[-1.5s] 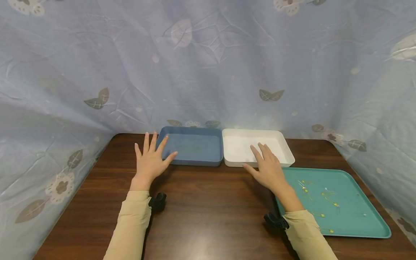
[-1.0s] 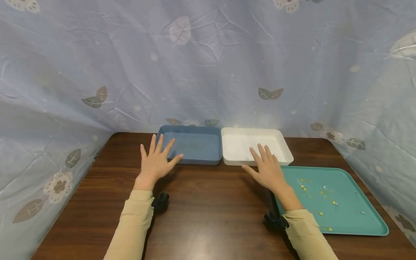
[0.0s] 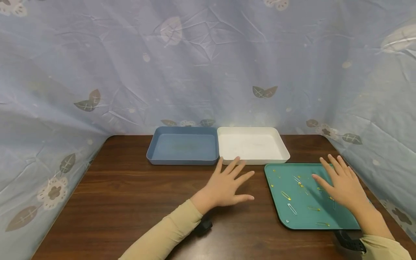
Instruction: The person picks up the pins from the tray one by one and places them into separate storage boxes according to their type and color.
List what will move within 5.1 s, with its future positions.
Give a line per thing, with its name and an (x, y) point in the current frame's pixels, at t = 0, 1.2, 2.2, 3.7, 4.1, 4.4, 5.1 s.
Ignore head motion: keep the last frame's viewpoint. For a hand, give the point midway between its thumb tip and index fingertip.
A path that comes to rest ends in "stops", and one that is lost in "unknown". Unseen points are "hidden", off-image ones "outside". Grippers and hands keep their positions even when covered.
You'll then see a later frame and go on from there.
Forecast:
teal tray: (319, 196) (317, 197) (277, 200) (218, 197) stops
left hand: (251, 183) (274, 205) (233, 210) (174, 208) (173, 204) (171, 188) (166, 151)
right hand: (316, 166) (349, 192) (309, 201) (254, 206) (255, 201) (256, 193) (255, 195)

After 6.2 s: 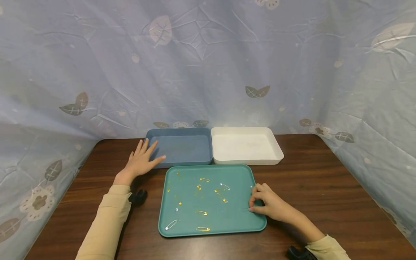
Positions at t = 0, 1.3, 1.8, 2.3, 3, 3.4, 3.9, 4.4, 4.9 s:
silver safety pin: (247, 209) (234, 204) (224, 188) (215, 173) (207, 151) (204, 142) stops
right hand: (249, 209) (238, 202) (227, 187) (217, 173) (209, 151) (206, 142) (202, 138) (201, 134) (202, 134)

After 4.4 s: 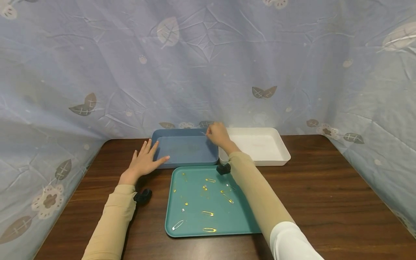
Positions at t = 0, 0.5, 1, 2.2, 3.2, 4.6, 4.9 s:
right hand: (207, 135) (208, 134) (213, 132) (239, 148) (254, 176) (256, 187) (254, 187)

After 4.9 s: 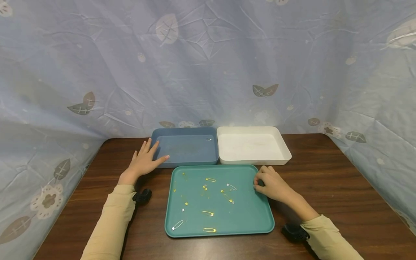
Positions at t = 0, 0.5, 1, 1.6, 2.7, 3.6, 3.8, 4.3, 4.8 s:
silver safety pin: (255, 187) (255, 187) (245, 184) (239, 178) (222, 155) (207, 137) (206, 137) (207, 139) (208, 142)
right hand: (255, 186) (256, 188) (249, 186) (243, 179) (225, 154) (210, 138) stops

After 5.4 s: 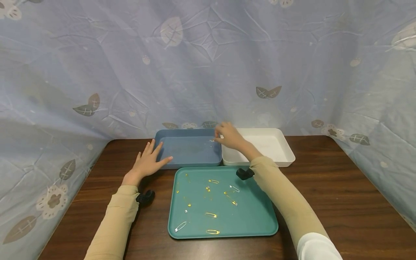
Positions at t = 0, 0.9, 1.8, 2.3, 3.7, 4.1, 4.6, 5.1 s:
silver safety pin: (235, 188) (235, 188) (235, 188) (235, 188) (230, 188) (227, 183) (223, 172) (218, 159)
right hand: (215, 139) (230, 156) (238, 184) (236, 189) (234, 187) (230, 182) (225, 170) (220, 157)

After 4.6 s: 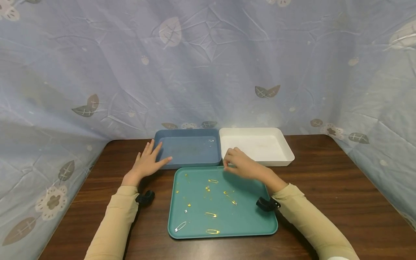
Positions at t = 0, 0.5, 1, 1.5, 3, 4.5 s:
silver safety pin: (222, 171) (217, 159) (212, 149) (208, 141) (198, 134) (197, 141)
right hand: (225, 170) (219, 157) (214, 148) (209, 139) (200, 131) (206, 148)

